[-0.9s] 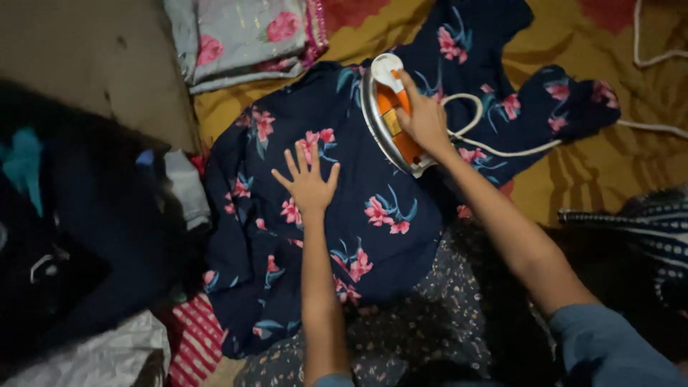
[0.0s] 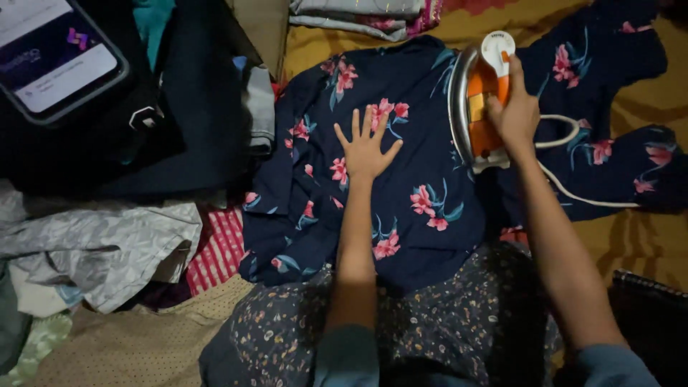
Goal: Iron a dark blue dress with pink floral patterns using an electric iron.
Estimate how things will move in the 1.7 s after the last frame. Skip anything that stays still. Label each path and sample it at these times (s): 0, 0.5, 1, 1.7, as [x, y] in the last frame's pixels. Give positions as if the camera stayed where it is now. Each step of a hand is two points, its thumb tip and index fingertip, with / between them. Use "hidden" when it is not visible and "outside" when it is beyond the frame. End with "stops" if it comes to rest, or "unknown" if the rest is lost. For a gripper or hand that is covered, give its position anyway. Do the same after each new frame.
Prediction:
orange and white electric iron: [483, 105] [472, 147] [472, 106] [479, 59]
right hand: [490, 98]/[515, 54] [480, 148]/[503, 105] [479, 99]/[503, 56] [493, 48]/[517, 10]

